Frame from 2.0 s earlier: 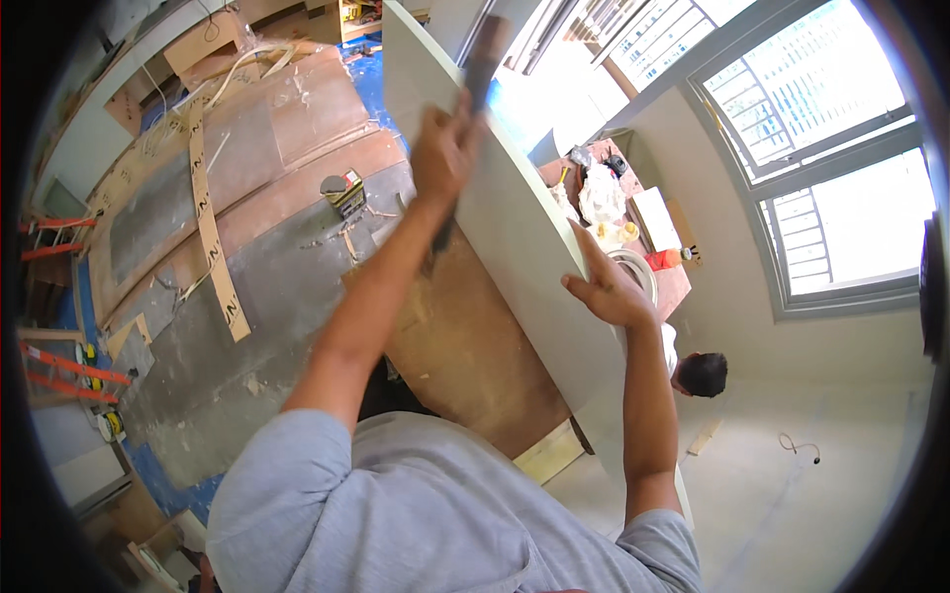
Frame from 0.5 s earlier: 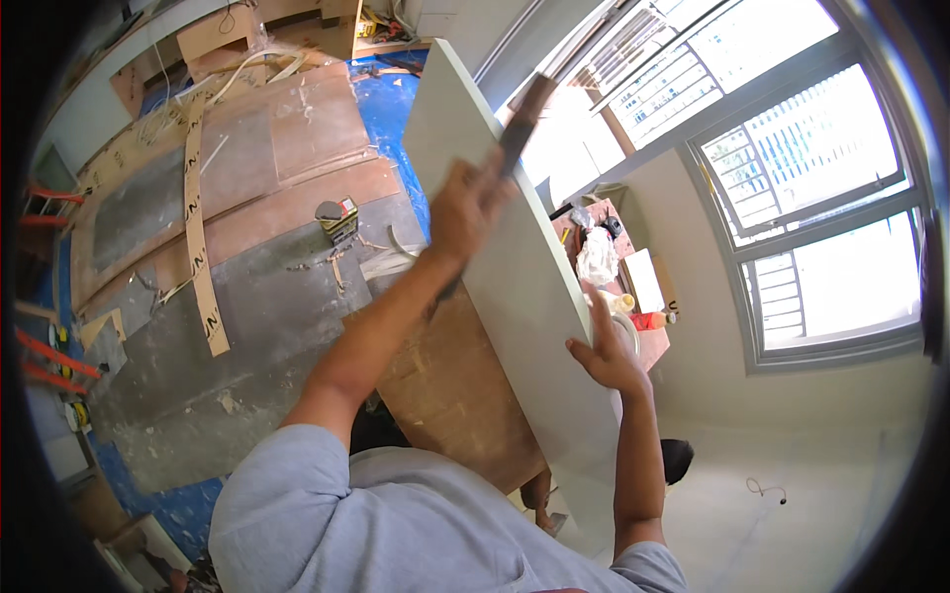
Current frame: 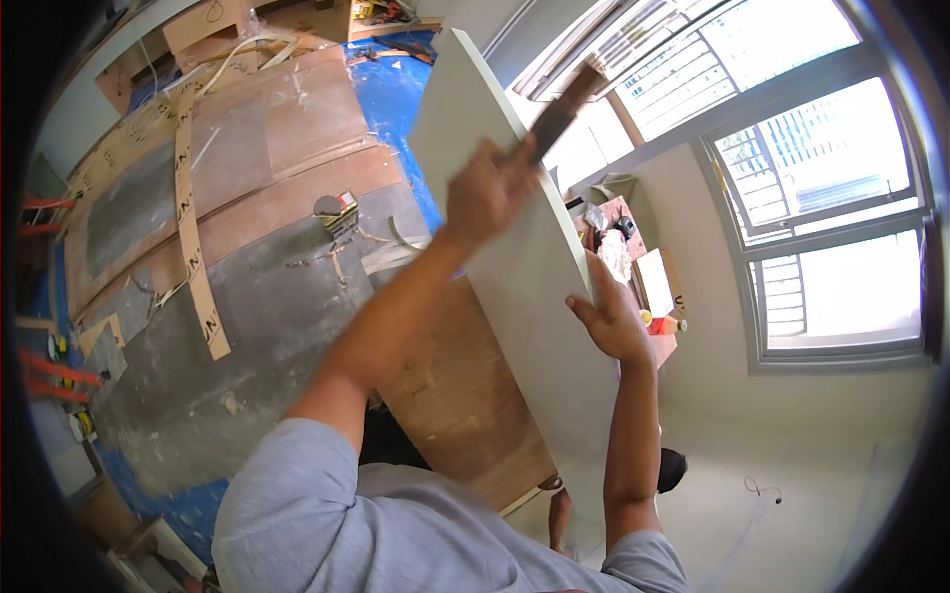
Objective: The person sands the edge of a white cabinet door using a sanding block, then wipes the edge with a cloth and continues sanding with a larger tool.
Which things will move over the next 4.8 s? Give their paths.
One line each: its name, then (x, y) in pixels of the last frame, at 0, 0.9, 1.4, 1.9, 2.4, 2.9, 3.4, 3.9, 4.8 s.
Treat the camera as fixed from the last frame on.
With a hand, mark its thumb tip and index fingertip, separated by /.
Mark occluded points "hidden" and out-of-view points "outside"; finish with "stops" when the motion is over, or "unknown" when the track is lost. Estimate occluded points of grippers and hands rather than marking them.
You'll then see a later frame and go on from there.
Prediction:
long wooden sanding block with dark sandpaper: (514, 170) (548, 265) (537, 221) (516, 152) (416, 109) (453, 85) (441, 68) (445, 83) (476, 124)
left hand: (536, 177)/(529, 136) (557, 256)/(560, 219) (548, 225)/(561, 182) (524, 149)/(528, 111) (429, 82)/(413, 58) (478, 84)/(468, 56) (463, 61)/(455, 37) (470, 79)/(464, 52) (497, 121)/(487, 83)
right hand: (571, 303)/(586, 252) (573, 313)/(588, 260) (572, 312)/(588, 266) (571, 319)/(586, 270) (525, 194)/(540, 129) (500, 162)/(504, 101) (491, 166)/(493, 104) (490, 169)/(494, 107) (499, 163)/(498, 101)

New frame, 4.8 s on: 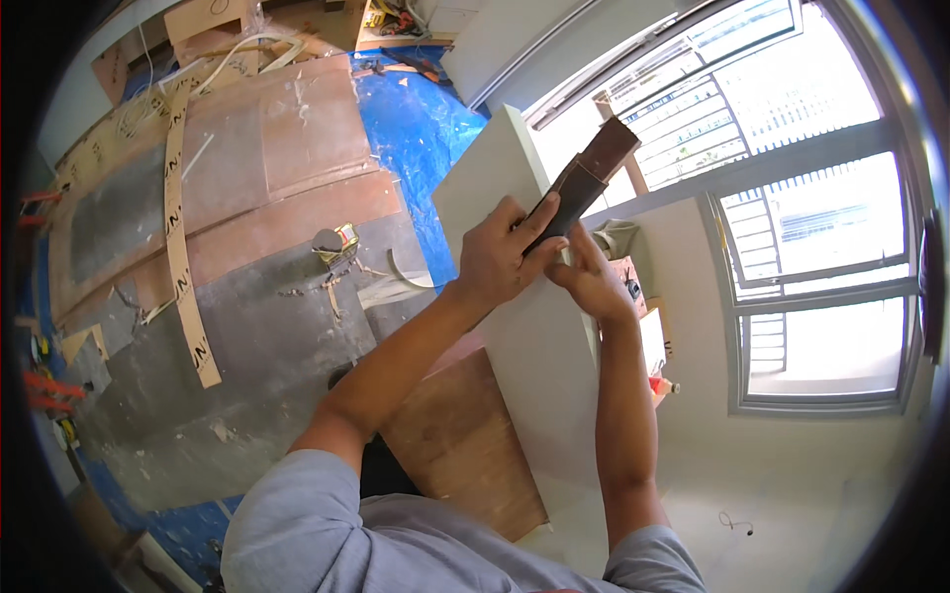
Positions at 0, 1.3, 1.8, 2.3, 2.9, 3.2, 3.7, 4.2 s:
long wooden sanding block with dark sandpaper: (534, 234) (459, 121) (450, 113) (451, 120) (576, 415) (527, 265) (568, 310) (585, 344)
left hand: (556, 232)/(552, 187) (501, 116)/(488, 79) (489, 95)/(480, 62) (498, 101)/(482, 69) (596, 428)/(619, 390) (554, 263)/(542, 234) (587, 317)/(588, 280) (595, 350)/(605, 311)
right hand: (550, 273)/(551, 197) (556, 271)/(555, 196) (551, 270)/(551, 194) (553, 267)/(556, 193) (585, 435)/(602, 385) (589, 430)/(605, 378) (594, 430)/(611, 376) (595, 426)/(614, 377)

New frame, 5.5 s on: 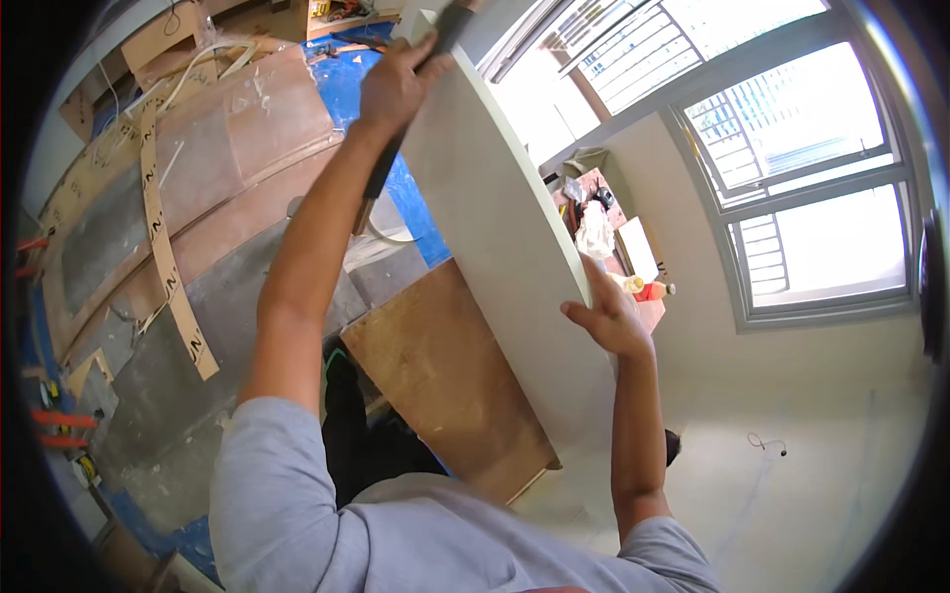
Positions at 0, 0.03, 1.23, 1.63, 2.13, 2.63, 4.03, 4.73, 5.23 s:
long wooden sanding block with dark sandpaper: (410, 98) (408, 94) (592, 385) (560, 313) (527, 236) (530, 247) (588, 368) (586, 392) (531, 253)
left hand: (450, 58)/(434, 35) (458, 65)/(441, 40) (602, 391)/(622, 365) (582, 312)/(576, 275) (569, 251)/(558, 207) (570, 245)/(558, 202) (605, 359)/(613, 322) (613, 398)/(634, 372) (568, 245)/(564, 201)
right hand: (567, 309)/(578, 253) (567, 311)/(579, 256) (608, 427)/(624, 388) (612, 421)/(626, 383) (609, 423)/(620, 385) (606, 403)/(618, 351) (603, 408)/(616, 351) (605, 411)/(611, 356) (607, 405)/(620, 349)

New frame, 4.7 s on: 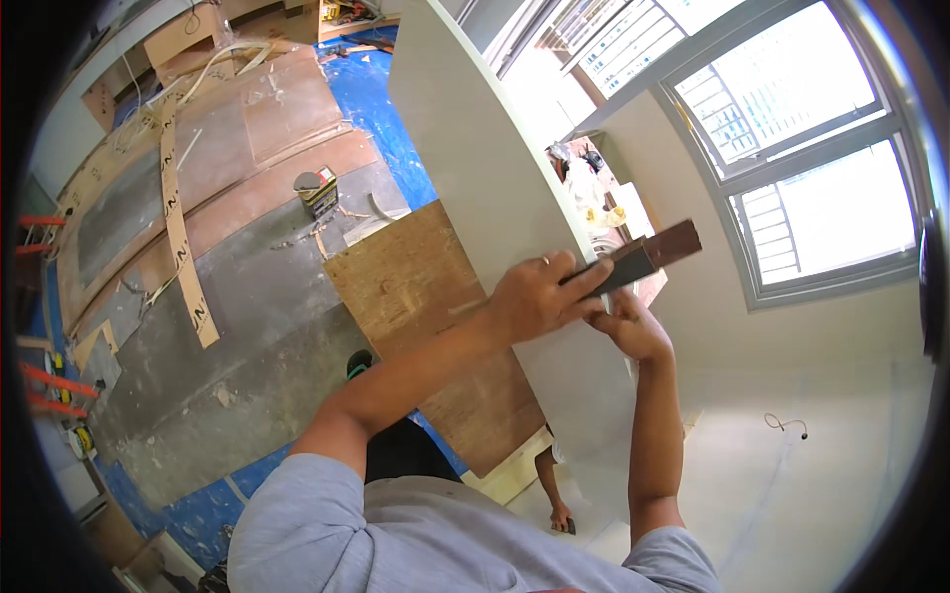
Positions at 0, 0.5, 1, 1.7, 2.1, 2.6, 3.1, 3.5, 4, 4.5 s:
long wooden sanding block with dark sandpaper: (557, 286) (484, 145) (423, 75) (539, 205) (510, 165) (513, 158) (593, 357) (596, 375) (618, 415) (622, 408)
left hand: (591, 297)/(606, 256) (518, 133)/(510, 95) (463, 59)/(446, 37) (564, 196)/(557, 151) (543, 148)/(526, 115) (549, 153)/(536, 115) (624, 372)/(640, 330) (609, 372)/(613, 342) (632, 407)/(649, 380) (633, 389)/(640, 359)
right hand: (587, 323)/(589, 264) (589, 316)/(597, 256) (586, 319)/(588, 258) (585, 317)/(592, 259) (597, 310)/(605, 247) (594, 311)/(604, 248) (613, 384)/(622, 338) (618, 425)/(629, 373) (621, 422)/(631, 369) (629, 421)/(640, 364)

